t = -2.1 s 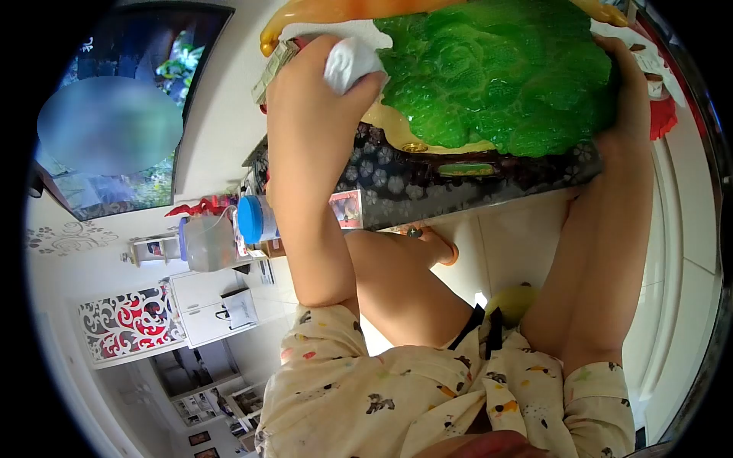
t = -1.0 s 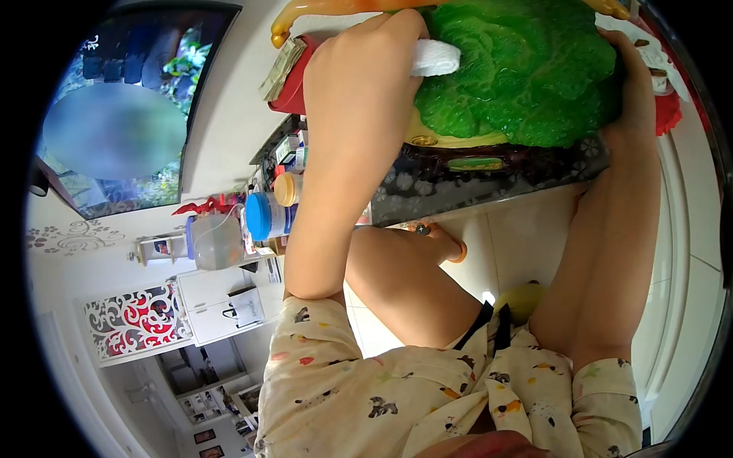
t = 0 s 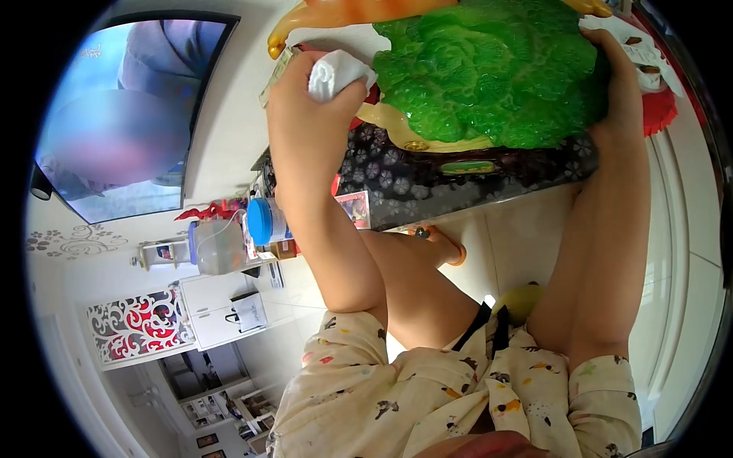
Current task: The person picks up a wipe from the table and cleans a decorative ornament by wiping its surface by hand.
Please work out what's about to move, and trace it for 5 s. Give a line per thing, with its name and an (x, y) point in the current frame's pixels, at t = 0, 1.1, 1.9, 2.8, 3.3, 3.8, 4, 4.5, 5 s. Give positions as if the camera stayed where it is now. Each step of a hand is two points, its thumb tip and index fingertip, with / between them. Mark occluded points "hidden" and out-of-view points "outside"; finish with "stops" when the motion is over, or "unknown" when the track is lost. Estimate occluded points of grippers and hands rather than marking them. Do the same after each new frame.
white wipe: (339, 74) (402, 56) (383, 71) (359, 88) (380, 98) (384, 100) (387, 106) (368, 88) (387, 91)
left hand: (362, 84)/(343, 70) (395, 75)/(379, 44) (391, 75)/(376, 59) (369, 78)/(361, 66) (381, 101)/(383, 72) (398, 98)/(394, 78) (398, 98)/(394, 81) (382, 81)/(365, 59) (397, 95)/(388, 66)

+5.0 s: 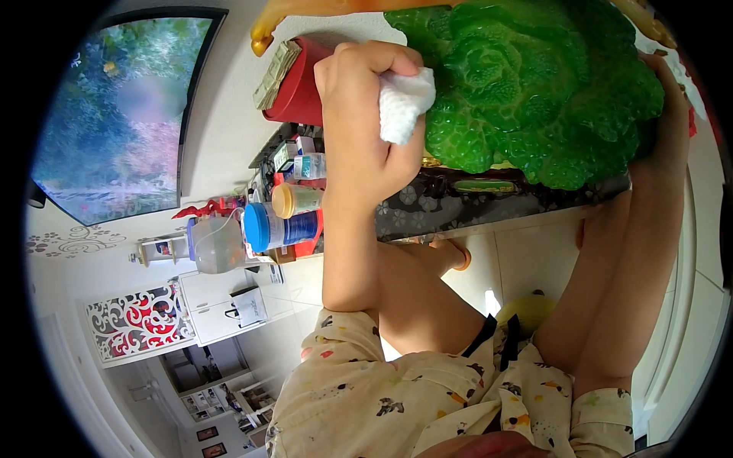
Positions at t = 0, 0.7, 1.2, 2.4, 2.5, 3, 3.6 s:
white wipe: (404, 103) (386, 109) (390, 111) (396, 116) (393, 114) (369, 104) (402, 118)
left hand: (415, 107)/(406, 71) (415, 99)/(387, 70) (411, 99)/(395, 73) (420, 105)/(413, 81) (425, 106)/(413, 83) (407, 87)/(375, 69) (422, 102)/(412, 82)
right hand: (641, 55)/(616, 47) (645, 57)/(621, 49) (642, 50)/(618, 46) (631, 43)/(608, 37) (624, 37)/(599, 32) (643, 58)/(623, 54) (651, 51)/(627, 36)

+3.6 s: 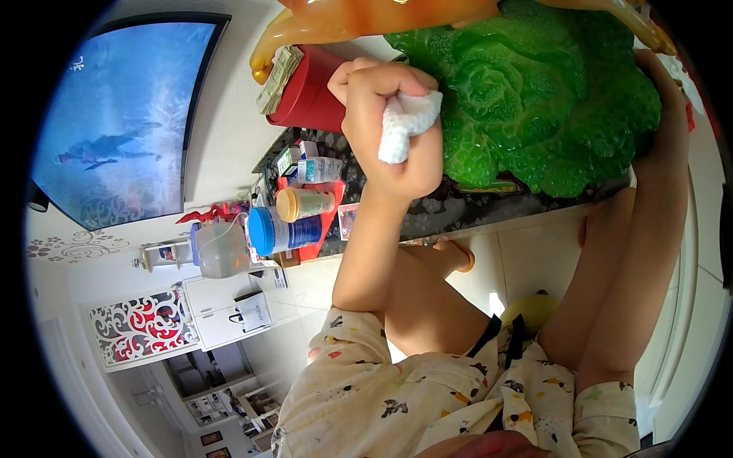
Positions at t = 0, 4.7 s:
white wipe: (407, 121) (360, 117)
left hand: (425, 105)/(415, 87) (378, 109)/(367, 91)

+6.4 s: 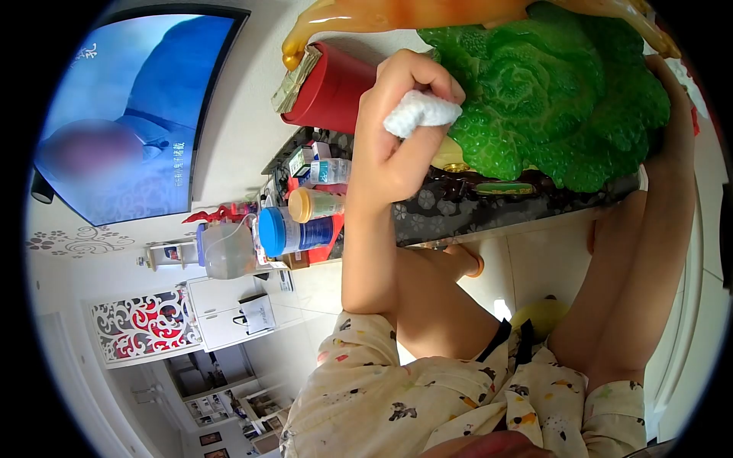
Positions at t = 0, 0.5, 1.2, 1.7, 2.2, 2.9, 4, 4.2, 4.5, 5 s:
white wipe: (419, 112) (421, 111) (352, 92) (431, 105) (441, 115) (449, 110) (459, 132) (459, 135) (458, 143) (403, 98)
left hand: (438, 121)/(443, 99) (439, 117)/(438, 94) (390, 89)/(374, 72) (435, 112)/(431, 86) (442, 121)/(442, 92) (457, 117)/(448, 86) (471, 123)/(458, 101) (463, 124)/(458, 101) (469, 130)/(461, 111) (421, 90)/(409, 76)

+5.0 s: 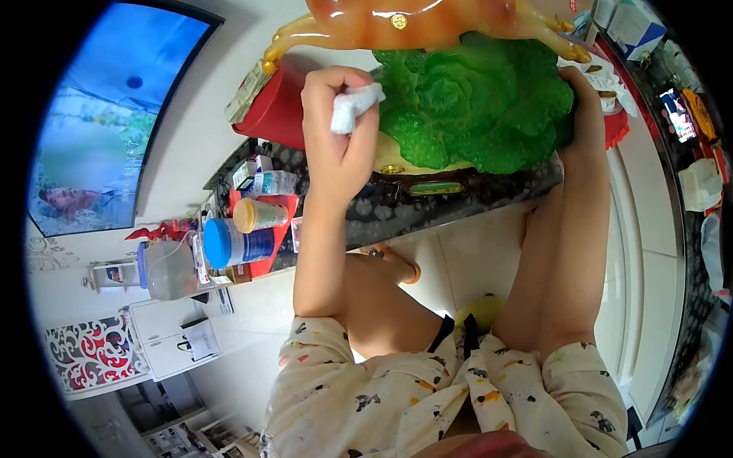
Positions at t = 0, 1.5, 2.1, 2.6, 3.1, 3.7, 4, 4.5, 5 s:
white wipe: (355, 105) (383, 117) (382, 125) (388, 116) (413, 127) (421, 139) (437, 150) (369, 120) (336, 116)
left hand: (369, 100)/(362, 88) (390, 121)/(388, 100) (398, 126)/(395, 107) (391, 121)/(388, 96) (400, 126)/(409, 102) (410, 129)/(419, 106) (419, 139)/(433, 116) (367, 128)/(362, 96) (345, 112)/(327, 101)

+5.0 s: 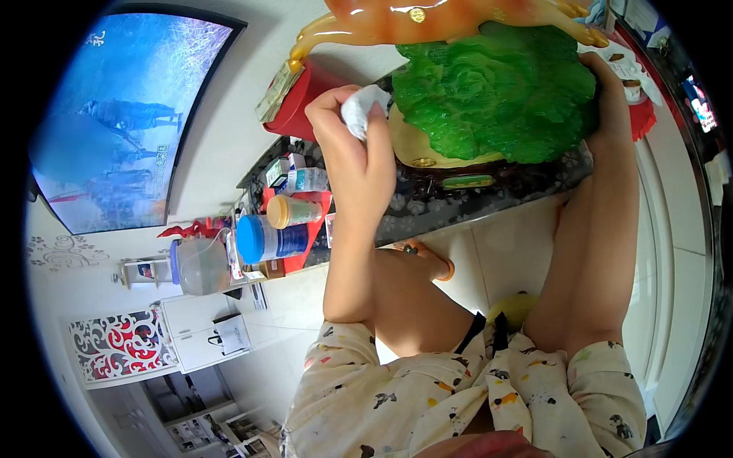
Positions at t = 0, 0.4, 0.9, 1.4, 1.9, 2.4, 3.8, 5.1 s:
white wipe: (363, 110) (353, 165) (385, 190) stops
left hand: (371, 106)/(353, 96) (352, 161)/(346, 156) (292, 195)/(275, 177) unknown

